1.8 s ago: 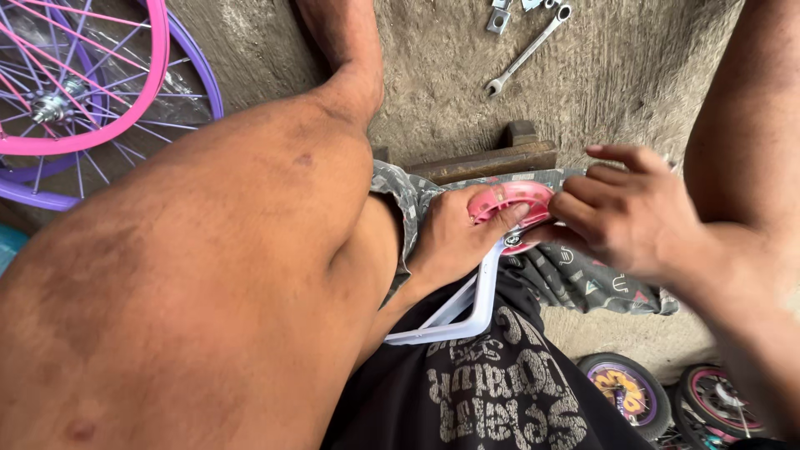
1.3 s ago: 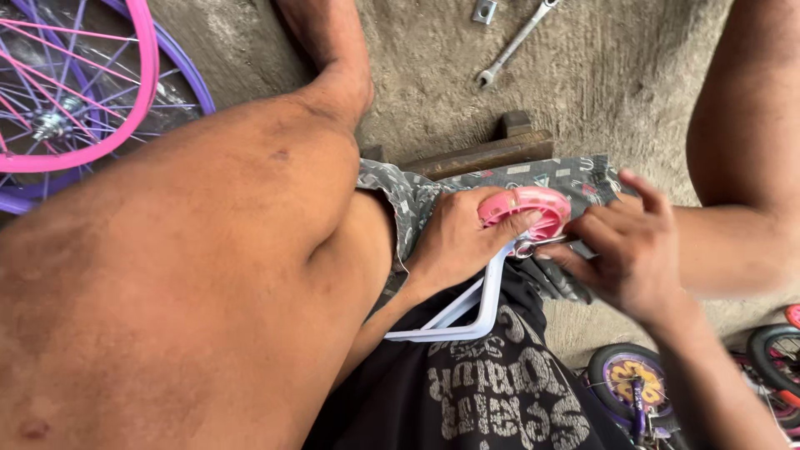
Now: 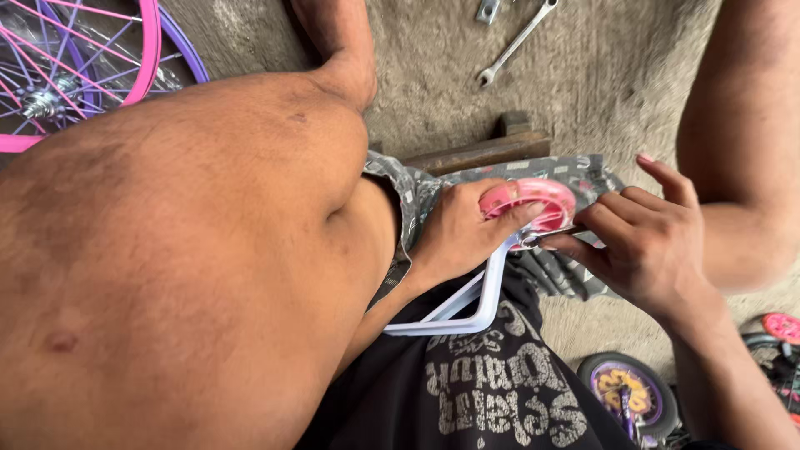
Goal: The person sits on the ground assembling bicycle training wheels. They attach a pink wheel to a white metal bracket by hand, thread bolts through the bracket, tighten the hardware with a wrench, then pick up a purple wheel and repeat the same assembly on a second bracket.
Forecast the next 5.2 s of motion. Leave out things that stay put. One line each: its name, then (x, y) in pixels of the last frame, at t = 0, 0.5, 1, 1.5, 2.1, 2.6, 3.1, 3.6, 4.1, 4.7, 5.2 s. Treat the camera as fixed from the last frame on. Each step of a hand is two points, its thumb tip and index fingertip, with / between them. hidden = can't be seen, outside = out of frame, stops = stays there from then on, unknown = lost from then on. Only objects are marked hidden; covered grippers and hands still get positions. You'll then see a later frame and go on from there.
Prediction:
pink training wheel with white bracket: (522, 221) (503, 209) (520, 211) (520, 205) (521, 214) (500, 196) (523, 210) (514, 207) (517, 204) (513, 207) (515, 181)
silver ring wrench: (565, 231) (533, 206) (556, 225) (599, 221) (559, 227) (529, 212) (565, 225) (666, 166) (669, 164) (534, 223) (556, 223)
left hand: (536, 212)/(520, 204) (518, 193)/(506, 187) (529, 205)/(511, 192) (536, 198)/(513, 178) (539, 207)/(517, 193) (522, 191)/(502, 179) (541, 204)/(517, 193) (538, 208)/(520, 195) (531, 207)/(511, 204) (522, 202)/(499, 186) (524, 163)/(505, 147)
right hand: (547, 242)/(587, 229) (526, 223)/(556, 188) (537, 236)/(574, 222) (581, 226)/(606, 222) (554, 236)/(589, 223) (513, 219)/(546, 207) (562, 234)/(588, 208) (561, 223)/(562, 206) (537, 228)/(556, 204) (524, 233)/(555, 228) (550, 256)/(526, 223)

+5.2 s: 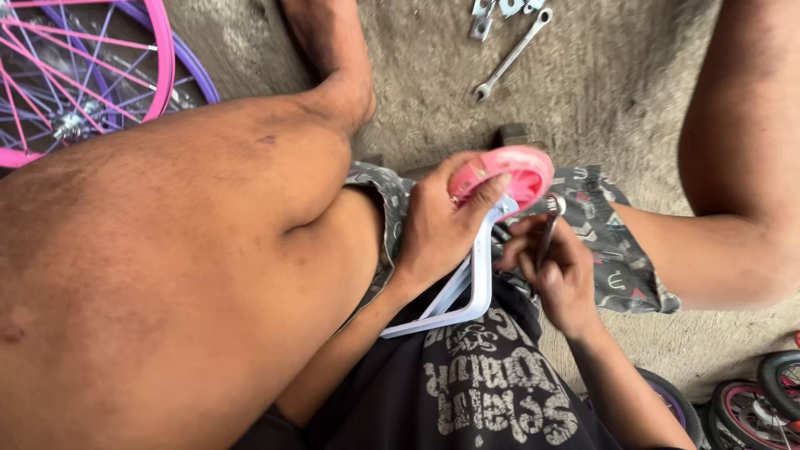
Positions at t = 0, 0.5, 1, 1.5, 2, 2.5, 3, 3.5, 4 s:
pink training wheel with white bracket: (502, 194) (505, 183) (511, 206) (576, 188) (547, 205) (533, 203) (551, 219) (604, 259) (680, 368)
silver ring wrench: (548, 235) (562, 212) (564, 212) (633, 205) (612, 213) (604, 218) (592, 269) (619, 283) hidden
flat open-end wrench: hidden hidden hidden (487, 196) hidden hidden hidden (526, 274) (527, 341)
left hand: (508, 177)/(494, 161) (511, 190)/(495, 116) (499, 216)/(489, 138) (530, 231)/(506, 128) (554, 298)/(526, 122) (546, 288)/(514, 120) (577, 303)/(557, 184) (565, 319)/(581, 238) (520, 358)/(544, 338)
right hand: (539, 268)/(519, 235) (574, 253)/(511, 203) (593, 241)/(519, 221) (659, 245)/(582, 209) (631, 256)/(560, 216) (610, 261)/(553, 213) (556, 308)/(560, 231) (578, 333)/(570, 250) (696, 424)/(704, 346)

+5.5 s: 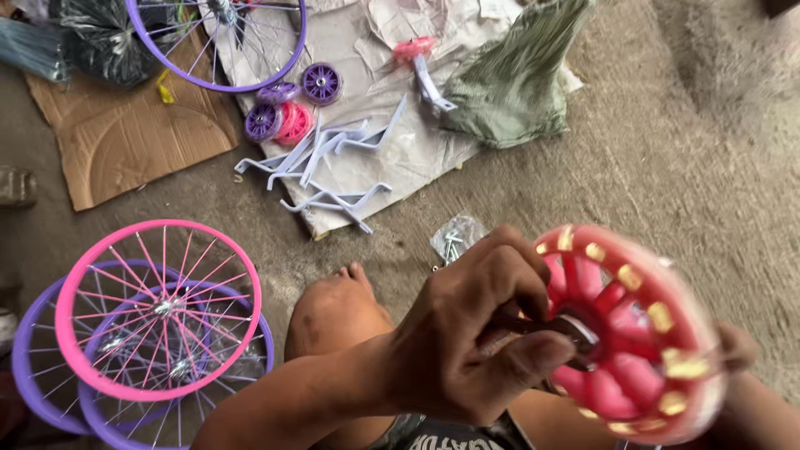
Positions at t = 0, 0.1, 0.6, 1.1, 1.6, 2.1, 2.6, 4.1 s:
pink training wheel with white bracket: (621, 340) (617, 344) (635, 355) (607, 320) (588, 294) (616, 320) (623, 318) (616, 309)
flat open-end wrench: (540, 328) (541, 325) (530, 338) (495, 297) (485, 248) (485, 285) (498, 304) (499, 305)
left hand: (556, 327)/(530, 294) (577, 352)/(535, 313) (560, 361)/(534, 315) (526, 310)/(510, 277) (491, 244)/(468, 229) (493, 292)/(455, 254) (509, 319)/(463, 265) (523, 338)/(488, 281)
right hand: (677, 328)/(613, 259) (677, 337)/(613, 268) (687, 337)/(613, 279) (633, 292)/(564, 258) (620, 280)/(547, 241) (664, 294)/(585, 250) (678, 300)/(593, 254) (656, 286)/(567, 267)

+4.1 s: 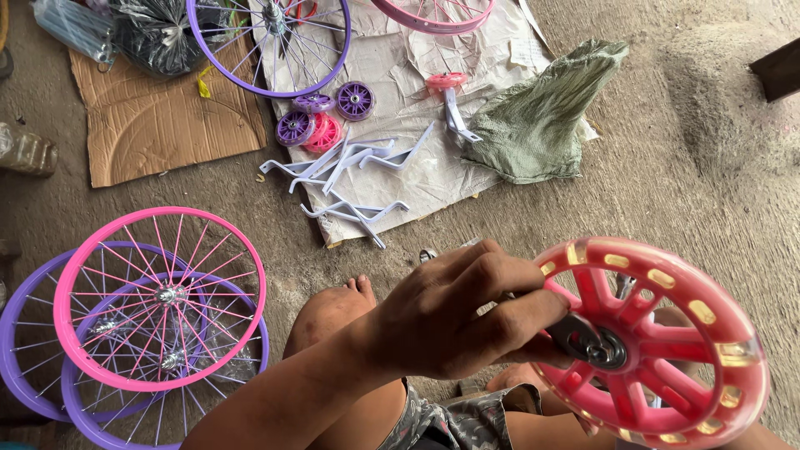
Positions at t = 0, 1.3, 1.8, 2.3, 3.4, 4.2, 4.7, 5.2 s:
pink training wheel with white bracket: (644, 347) (580, 252) (554, 258) (542, 312) (470, 418) (472, 417) (470, 404) (490, 439)
silver ring wrench: hidden (634, 245) (565, 288) (571, 383) (509, 425) (495, 421) (509, 419) (501, 443)
flat open-end wrench: (558, 328) (549, 352) hidden hidden hidden hidden hidden hidden
left hand: (573, 362)/(556, 303) (573, 332)/(514, 191) (579, 274)/(544, 188) (514, 303)/(522, 308) (465, 402)/(474, 413) (471, 403)/(474, 408) (465, 387)/(472, 393) (496, 429)/(488, 438)
right hand: (685, 330)/(598, 303) (625, 293)/(577, 305) (555, 312)/(521, 322) (574, 390)/(553, 345) (535, 435)/(523, 411) (518, 414)/(512, 393) (525, 424)/(536, 408) (544, 447)/(538, 425)

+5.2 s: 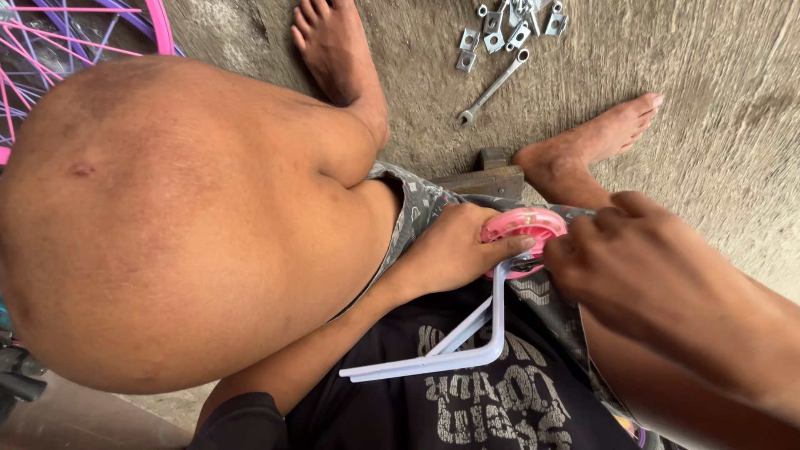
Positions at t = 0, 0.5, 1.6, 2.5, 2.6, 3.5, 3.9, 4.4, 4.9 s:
pink training wheel with white bracket: (519, 250) (505, 237) (519, 251) (525, 198) (531, 219) (496, 198) (525, 224) (509, 230) (500, 235)
silver ring wrench: (535, 262) (535, 243) (537, 259) (589, 208) (574, 225) (528, 203) (573, 228) (534, 238) (525, 239)
left hand: (532, 245)/(515, 244) (515, 221)/(511, 220) (534, 248)/(516, 248) (521, 176)/(526, 188) (540, 199)/(533, 211) (491, 167)/(499, 167) (534, 202)/(522, 210) (524, 226)/(513, 218) (504, 213)/(494, 216)
right hand: (595, 277)/(595, 252) (561, 251)/(561, 214) (595, 250)/(613, 252) (607, 221)/(644, 218) (607, 239)/(631, 232) (539, 212)/(545, 205) (592, 240)/(631, 230) (556, 249)/(581, 226) (540, 244)/(560, 228)

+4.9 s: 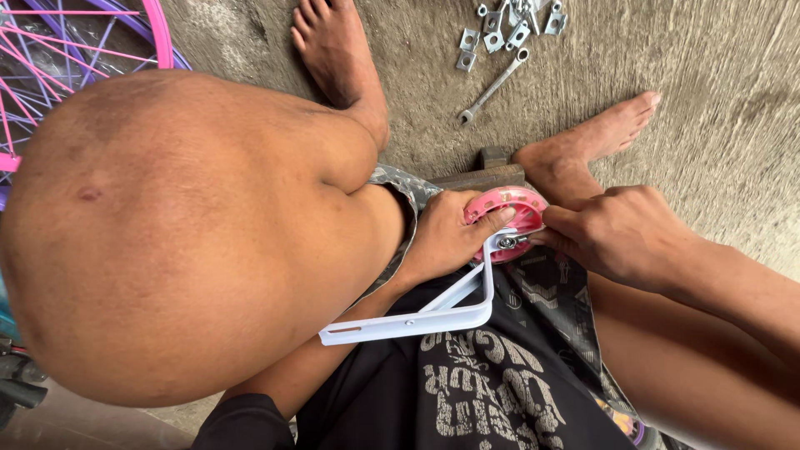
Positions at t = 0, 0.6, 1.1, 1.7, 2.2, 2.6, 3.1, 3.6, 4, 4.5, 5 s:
pink training wheel with white bracket: (502, 234) (492, 245) (498, 236) (604, 130) (616, 129) (707, 67) (651, 114) (774, 105) (702, 105) outside outside
silver ring wrench: (528, 238) (525, 248) (533, 237) (652, 169) (708, 161) outside (758, 146) outside outside outside outside
flat open-end wrench: hidden hidden hidden hidden hidden (636, 61) (563, 68) (519, 40) (531, 70) (525, 61) (552, 65)
left hand: (507, 213)/(496, 215) (439, 232)/(396, 170) (504, 211)/(492, 219) (589, 111)/(594, 87) (599, 131)/(618, 43) (577, 102)/(607, 98) (627, 161)/(579, 69) (573, 93)/(537, 81) (575, 132)/(543, 97) (577, 111)/(534, 96) (577, 119)/(543, 107)
right hand: (542, 243)/(561, 226) (543, 258)/(555, 233) (536, 256)/(570, 234) (622, 214)/(621, 159) (675, 199)/(642, 145) (758, 165)/(718, 105) (751, 194)/(694, 150) outside/(790, 139) (751, 212)/(724, 140) (550, 157)/(529, 118) outside

